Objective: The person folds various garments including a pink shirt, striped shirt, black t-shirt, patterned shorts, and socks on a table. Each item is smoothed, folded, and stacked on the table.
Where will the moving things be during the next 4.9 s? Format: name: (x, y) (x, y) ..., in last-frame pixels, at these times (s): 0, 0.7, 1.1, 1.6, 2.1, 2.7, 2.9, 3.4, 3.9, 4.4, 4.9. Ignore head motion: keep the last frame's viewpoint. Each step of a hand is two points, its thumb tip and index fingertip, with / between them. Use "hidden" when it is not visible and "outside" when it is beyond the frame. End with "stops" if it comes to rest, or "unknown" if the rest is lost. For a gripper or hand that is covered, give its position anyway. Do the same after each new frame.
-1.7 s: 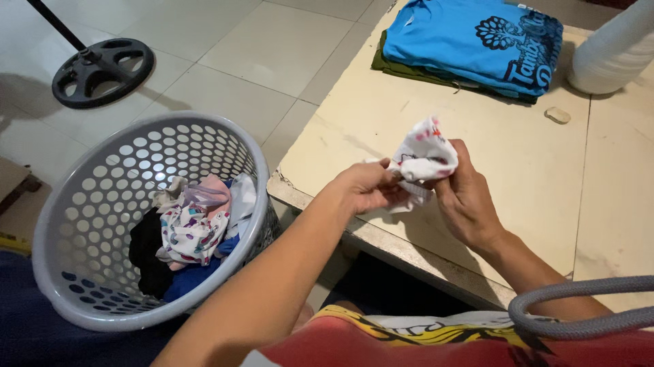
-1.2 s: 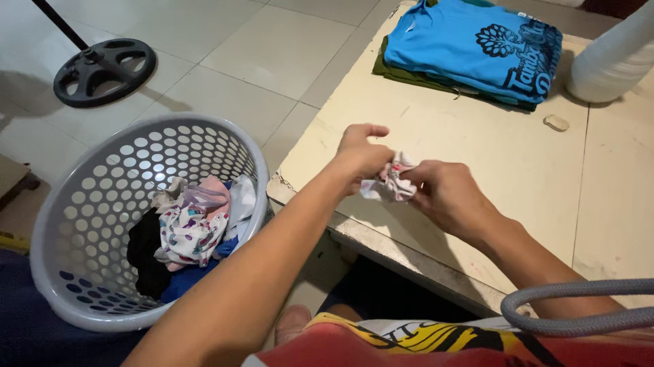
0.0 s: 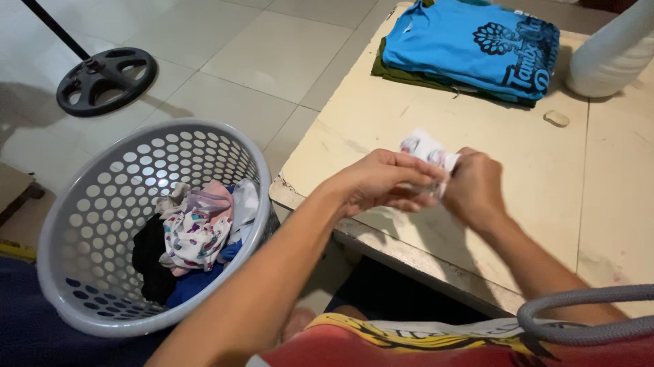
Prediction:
white cartoon-print socks: (427, 158) (421, 145) (447, 171) (563, 142) (640, 114) stops
white cartoon-print camisole with purple straps: (194, 238) (194, 238) (194, 238) (194, 238) (194, 238) (208, 216) (227, 183) (191, 212) (366, 116) (464, 166) (448, 159)
left hand: (422, 177)/(435, 177) (409, 148)/(388, 148) (443, 175)/(432, 167) (499, 183)/(478, 146) (340, 144)/(343, 129) (186, 231)/(194, 246) (182, 218)/(198, 213) (226, 211)/(213, 210) (359, 91)/(358, 61) (392, 191)/(377, 162) (341, 120)/(340, 119)
right hand: (443, 177)/(442, 179) (427, 174)/(428, 176) (466, 173)/(453, 187) (563, 152)/(561, 155) (411, 142)/(435, 97) (299, 188)/(287, 154) (301, 189)/(291, 166) (333, 204)/(321, 183) (410, 119)/(395, 116) (505, 181)/(518, 160) (535, 114)/(536, 112)

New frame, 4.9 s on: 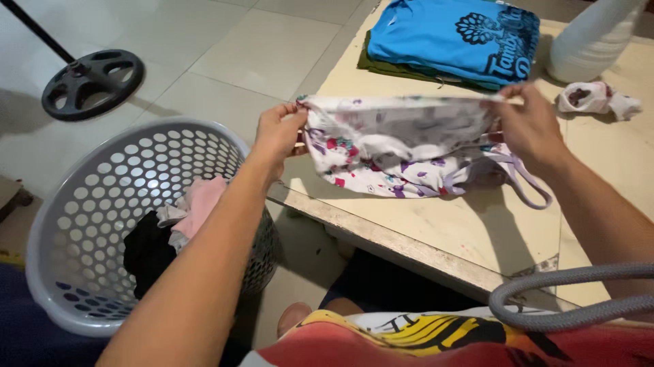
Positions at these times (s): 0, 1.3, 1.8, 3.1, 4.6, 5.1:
white cartoon-print camisole with purple straps: (404, 148) (446, 153) (453, 182) (436, 182) (426, 168) (434, 179)
left hand: (307, 114)/(307, 113) (332, 43)/(347, 53) (373, 73)/(359, 85) (325, 154)/(334, 168) (332, 186)/(301, 148) (340, 221)/(338, 163)
right hand: (493, 103)/(495, 102) (541, 132)/(512, 152) (550, 125)/(556, 128) (543, 211)/(550, 229) (456, 214)/(475, 190) (542, 221)/(541, 223)

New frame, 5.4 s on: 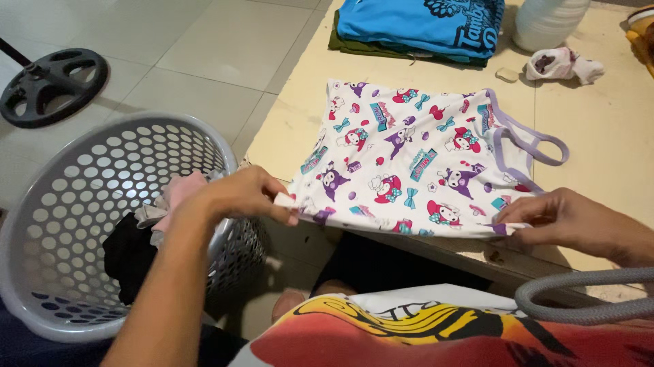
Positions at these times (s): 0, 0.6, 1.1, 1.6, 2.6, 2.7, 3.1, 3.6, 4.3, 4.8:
white cartoon-print camisole with purple straps: (407, 161) (413, 141) (410, 142) (421, 163) (465, 163) (468, 165) (477, 121) (485, 186) (510, 153) (497, 181)
left hand: (290, 224)/(290, 210) (323, 103)/(319, 80) (333, 83)/(336, 77) (324, 137)/(303, 124) (433, 158)/(390, 138) (431, 160)/(400, 155) (551, 131)/(523, 121) (424, 170)/(416, 146) (448, 127)/(447, 120) (416, 150)/(404, 165)
right hand: (514, 238)/(504, 230) (509, 117)/(519, 104) (498, 99)/(497, 92) (550, 157)/(574, 141) (554, 177)/(552, 164) (533, 174)/(524, 162) (545, 101)/(499, 99) (520, 188)/(501, 193) (566, 166)/(534, 167) (532, 180)/(511, 180)

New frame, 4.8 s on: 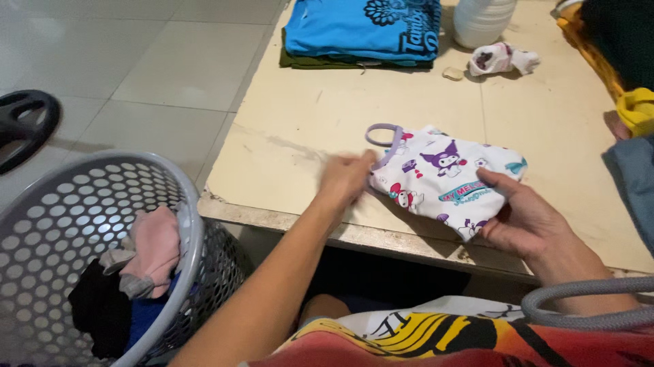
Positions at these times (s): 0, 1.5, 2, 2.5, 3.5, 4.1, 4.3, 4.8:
white cartoon-print camisole with purple straps: (448, 178) (560, 130) (560, 76) (618, 79) stops
pink shorts with grey waistband: (152, 249) (152, 249) (152, 249) (152, 249) (191, 149) (365, 164) (412, 136) (426, 160)
left hand: (373, 156)/(366, 171) (419, 131)/(426, 129) (410, 127)/(415, 125) (314, 149)/(318, 138) (283, 166)/(298, 152) (383, 127)/(401, 117) (362, 55)/(394, 48) (367, 115)/(387, 81)
right hand: (483, 171)/(466, 173) (490, 165)/(518, 139) (496, 122)/(505, 92) (398, 137)/(412, 96) (290, 109)/(284, 107) (425, 142)/(442, 76) (461, 104)/(456, 60) (478, 122)/(464, 104)

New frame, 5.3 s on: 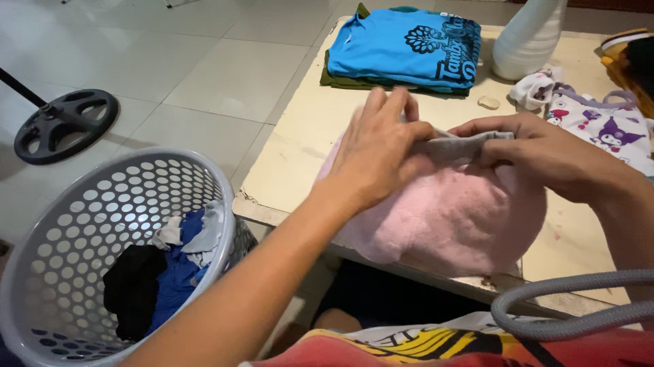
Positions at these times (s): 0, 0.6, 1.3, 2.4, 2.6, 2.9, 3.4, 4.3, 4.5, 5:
pink shorts with grey waistband: (445, 204) (436, 180) (419, 169) (392, 180) (387, 178) (399, 182) (407, 204) (645, 157) (630, 141) (599, 135)
left hand: (420, 158)/(431, 139) (381, 118)/(374, 115) (354, 120)/(346, 76) (387, 182)/(378, 177) (386, 201)/(383, 172) (395, 241)/(404, 217) (365, 170)/(362, 171) (576, 163)/(562, 130) (564, 163)/(542, 132) (452, 159)/(458, 141)
right hand: (473, 150)/(451, 139) (512, 109)/(504, 97) (482, 110)/(481, 95) (431, 187)/(435, 167) (437, 187)/(435, 169) (456, 213)/(452, 213) (428, 180)/(433, 180) outside outside (507, 134)/(542, 87)

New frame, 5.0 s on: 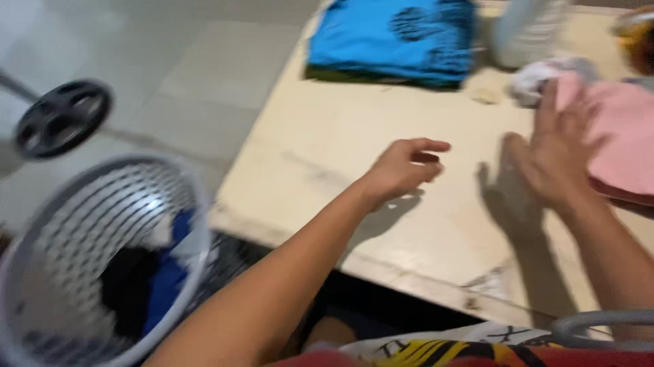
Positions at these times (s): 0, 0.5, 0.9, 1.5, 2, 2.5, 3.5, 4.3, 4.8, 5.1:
plain white sock: (150, 232) (150, 232) (150, 232) (164, 223) (168, 217) (135, 190) (389, 232) (378, 198) (389, 214) (397, 198)
plain white sock: hidden hidden hidden hidden (206, 218) (198, 181) (452, 212) (432, 183) (440, 174) (447, 176)
left hand: (442, 170)/(450, 148) (220, 232)/(221, 229) (215, 258)/(177, 255) (194, 224)/(178, 224) (206, 224)/(211, 225) (171, 171)/(193, 169) (388, 208)/(385, 215) (384, 183)/(380, 176) (404, 184)/(402, 178) (379, 174)/(393, 177)
right hand: (506, 140)/(548, 88) (228, 235)/(201, 202) (203, 262)/(199, 257) (203, 261)/(194, 256) (206, 244)/(189, 216) (211, 186)/(215, 190) (450, 222)/(462, 200) (432, 188)/(433, 169) (424, 186)/(430, 171) (433, 187)/(431, 180)

